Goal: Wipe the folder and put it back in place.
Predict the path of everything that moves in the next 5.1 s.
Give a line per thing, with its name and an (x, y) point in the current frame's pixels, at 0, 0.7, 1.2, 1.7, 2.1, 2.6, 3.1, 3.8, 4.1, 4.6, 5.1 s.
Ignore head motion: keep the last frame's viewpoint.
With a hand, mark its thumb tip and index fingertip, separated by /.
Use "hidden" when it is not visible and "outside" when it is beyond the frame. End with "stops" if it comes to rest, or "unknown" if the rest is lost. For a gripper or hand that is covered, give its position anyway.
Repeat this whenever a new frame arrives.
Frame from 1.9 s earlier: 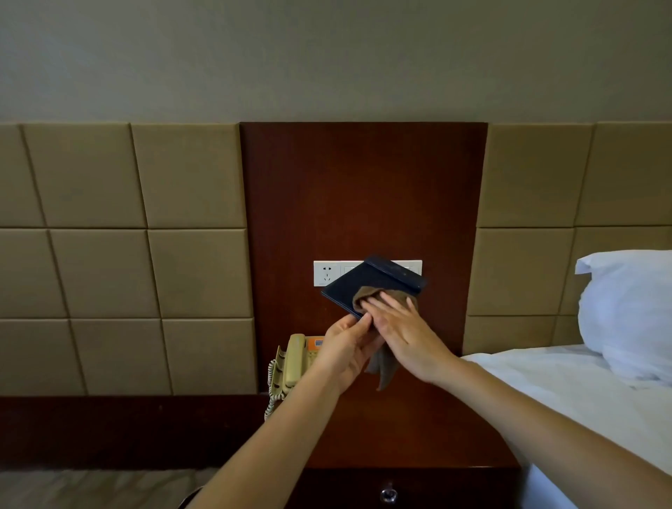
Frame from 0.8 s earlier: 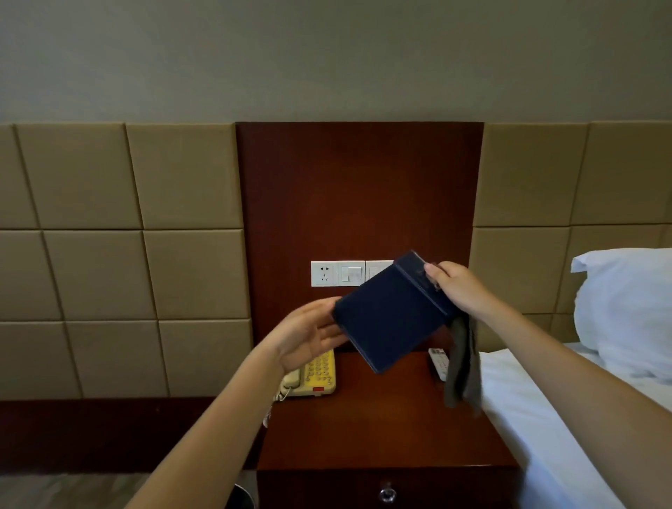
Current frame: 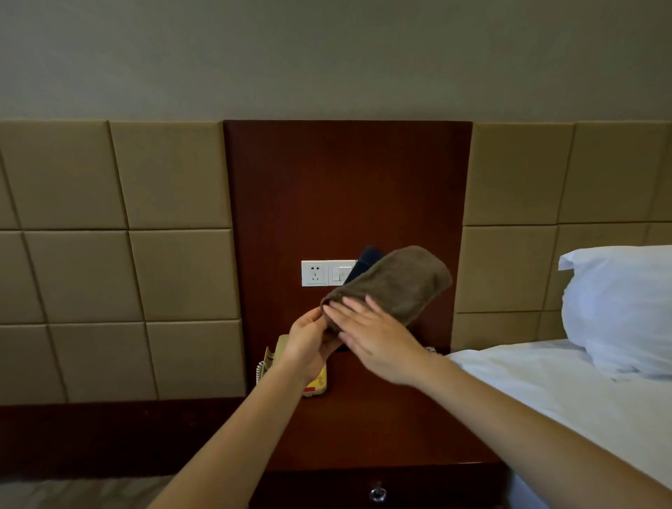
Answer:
dark blue folder: (370, 275) (398, 342) (389, 352) (368, 336) (354, 319) (321, 306) (329, 283) (321, 305) (320, 282) (332, 313) (332, 317)
brown cleaning cloth: (394, 285) (450, 370) (437, 379) (374, 391) (359, 320) (360, 305) (354, 319) (365, 302) (354, 300) (364, 298) (383, 305)
left hand: (332, 313)/(345, 303) (341, 327)/(355, 321) (328, 336)/(342, 332) (414, 350)/(389, 288) (371, 277)/(348, 266) (321, 283)/(348, 292) (306, 277)/(338, 285) (316, 283)/(341, 287) (313, 280)/(340, 287) (294, 289)/(327, 289) (294, 297)/(324, 299)
right hand: (339, 329)/(324, 300) (396, 288)/(402, 295) (403, 298)/(408, 308) (388, 294)/(380, 298) (357, 280)/(338, 278) (327, 310)/(323, 282) (318, 329)/(317, 294) (329, 288)/(334, 262) (318, 309)/(320, 279) (356, 308)/(353, 282) (346, 316)/(344, 290)

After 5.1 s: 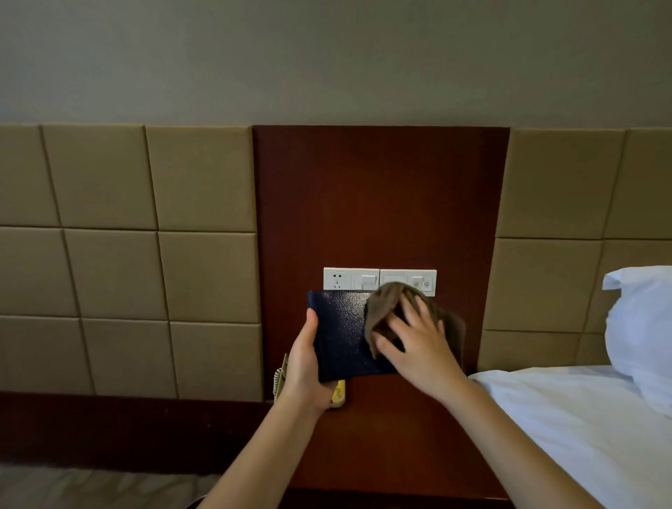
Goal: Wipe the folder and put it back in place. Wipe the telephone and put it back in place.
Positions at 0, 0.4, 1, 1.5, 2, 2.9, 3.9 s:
dark blue folder: (357, 334) (358, 308) (348, 348) (358, 406) (402, 381) (422, 384) (425, 386)
brown cleaning cloth: (410, 320) (381, 341) (388, 366) (417, 457) (418, 465) (418, 465) (337, 372)
left hand: (317, 308)/(349, 313) (313, 318)/(351, 328) (325, 337)/(353, 340) (339, 368)/(341, 370) (363, 372)/(352, 379) (404, 388)/(400, 391) (301, 392)/(285, 386)
right hand: (371, 331)/(370, 303) (326, 367)/(310, 339) (351, 381)/(344, 346) (419, 432)/(419, 421) (415, 381)/(415, 378) (432, 389)/(436, 383) (338, 360)/(343, 355)

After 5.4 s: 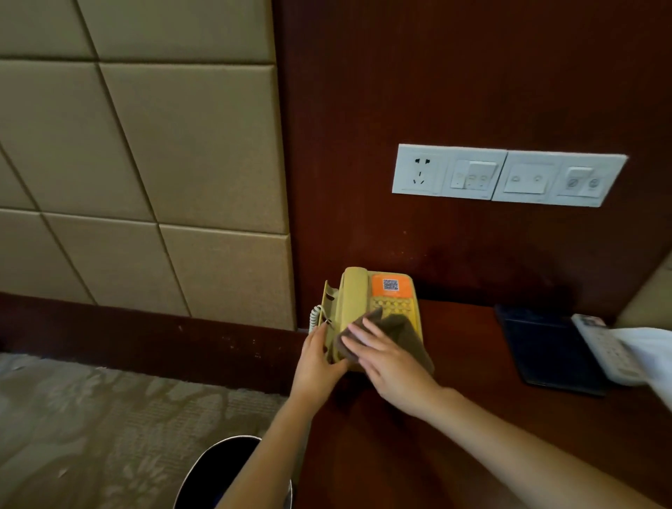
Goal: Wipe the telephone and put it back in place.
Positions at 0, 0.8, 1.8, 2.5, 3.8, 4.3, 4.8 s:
brown cleaning cloth: (388, 339) (379, 291) (431, 348) (418, 359) (410, 325) (377, 343) (409, 309)
yellow corded telephone: (373, 315) (373, 315) (373, 323) (341, 336) (294, 323) (288, 310) (298, 307)
left hand: (358, 358)/(330, 322) (362, 362)/(318, 319) (346, 321)/(336, 338) (306, 344)/(307, 344) (254, 338)/(268, 346) (247, 326)/(261, 336) (260, 322)/(277, 329)
right hand: (359, 354)/(338, 329) (357, 287)/(344, 273) (420, 322)/(424, 311) (396, 349)/(392, 324) (377, 334)/(375, 314) (347, 363)/(339, 340) (379, 307)/(383, 292)

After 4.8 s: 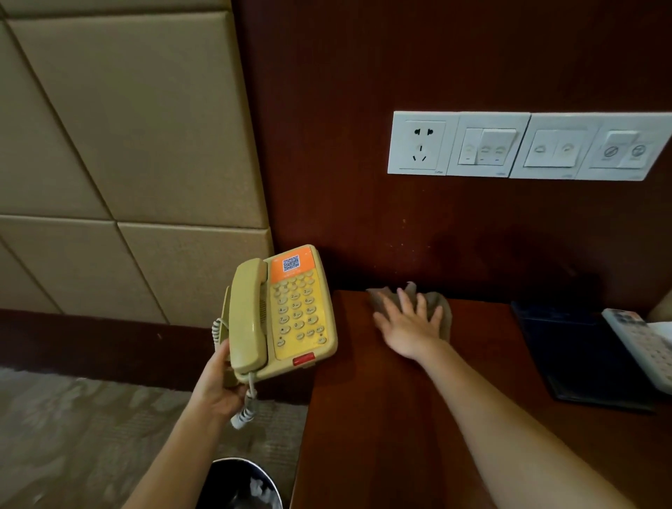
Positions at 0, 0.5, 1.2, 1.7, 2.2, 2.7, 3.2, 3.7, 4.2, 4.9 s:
brown cleaning cloth: (412, 310) (387, 307) (376, 312) (353, 416) (377, 305) (479, 337) (459, 337) (364, 314) (410, 386) (484, 429)
yellow corded telephone: (281, 314) (268, 320) (276, 318) (281, 320) (279, 324) (269, 326) (273, 321) (258, 312) (306, 321) (344, 331)
left hand: (236, 334)/(257, 341) (223, 337)/(247, 342) (234, 340)/(258, 344) (237, 345)/(265, 347) (236, 346)/(264, 349) (220, 346)/(249, 352) (228, 344)/(255, 346) (213, 331)/(242, 334) (246, 341)/(269, 349) (298, 342)/(311, 352)
right hand: (376, 310)/(380, 291) (363, 309)/(362, 293) (339, 322)/(338, 299) (326, 459)/(306, 418) (348, 311)/(351, 291) (452, 337)/(460, 319) (422, 337)/(431, 318) (321, 322)/(321, 301) (371, 419)/(368, 378) (427, 348)/(430, 329)

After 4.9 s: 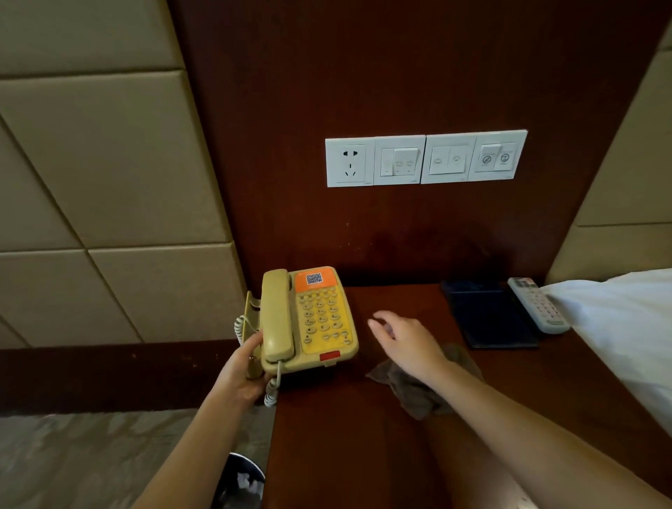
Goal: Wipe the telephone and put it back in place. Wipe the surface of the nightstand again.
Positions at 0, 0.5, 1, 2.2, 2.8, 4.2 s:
brown cleaning cloth: (422, 383) (422, 383) (422, 383) (382, 422) (539, 414) (421, 415)
yellow corded telephone: (304, 319) (321, 311) (326, 308) (331, 311) stops
left hand: (267, 332)/(279, 340) (291, 321)/(296, 329) (297, 318)/(293, 322) (342, 398)/(341, 383) (588, 438)/(546, 396) (448, 443)/(416, 396)
right hand: (370, 321)/(374, 308) (358, 315)/(354, 321) (362, 314)/(361, 318) (351, 420)/(347, 385) (568, 445)/(556, 399) (444, 445)/(435, 399)

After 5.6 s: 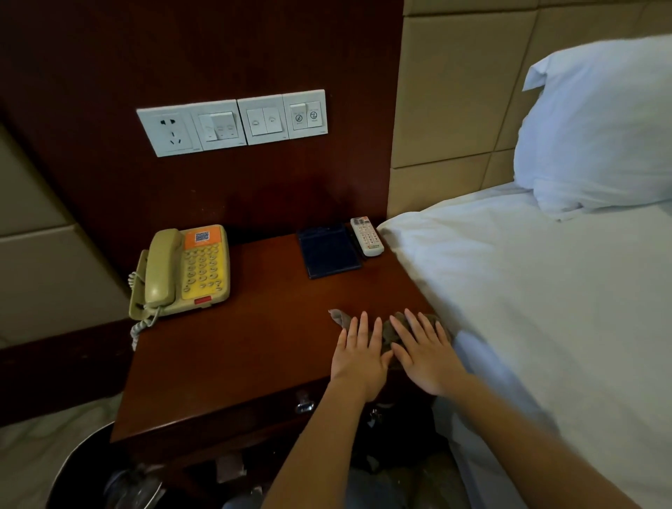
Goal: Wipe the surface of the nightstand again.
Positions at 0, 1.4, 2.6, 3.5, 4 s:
brown cleaning cloth: (391, 330) (361, 357) (155, 425) (162, 410) (141, 429)
left hand: (389, 347)/(378, 315) (354, 371)/(349, 322) (133, 422)/(112, 404) (144, 338)/(146, 352) (126, 391)/(156, 408)
right hand: (391, 343)/(391, 314) (370, 364)/(354, 317) (150, 439)/(158, 384) (133, 385)/(137, 341) (128, 439)/(125, 388)

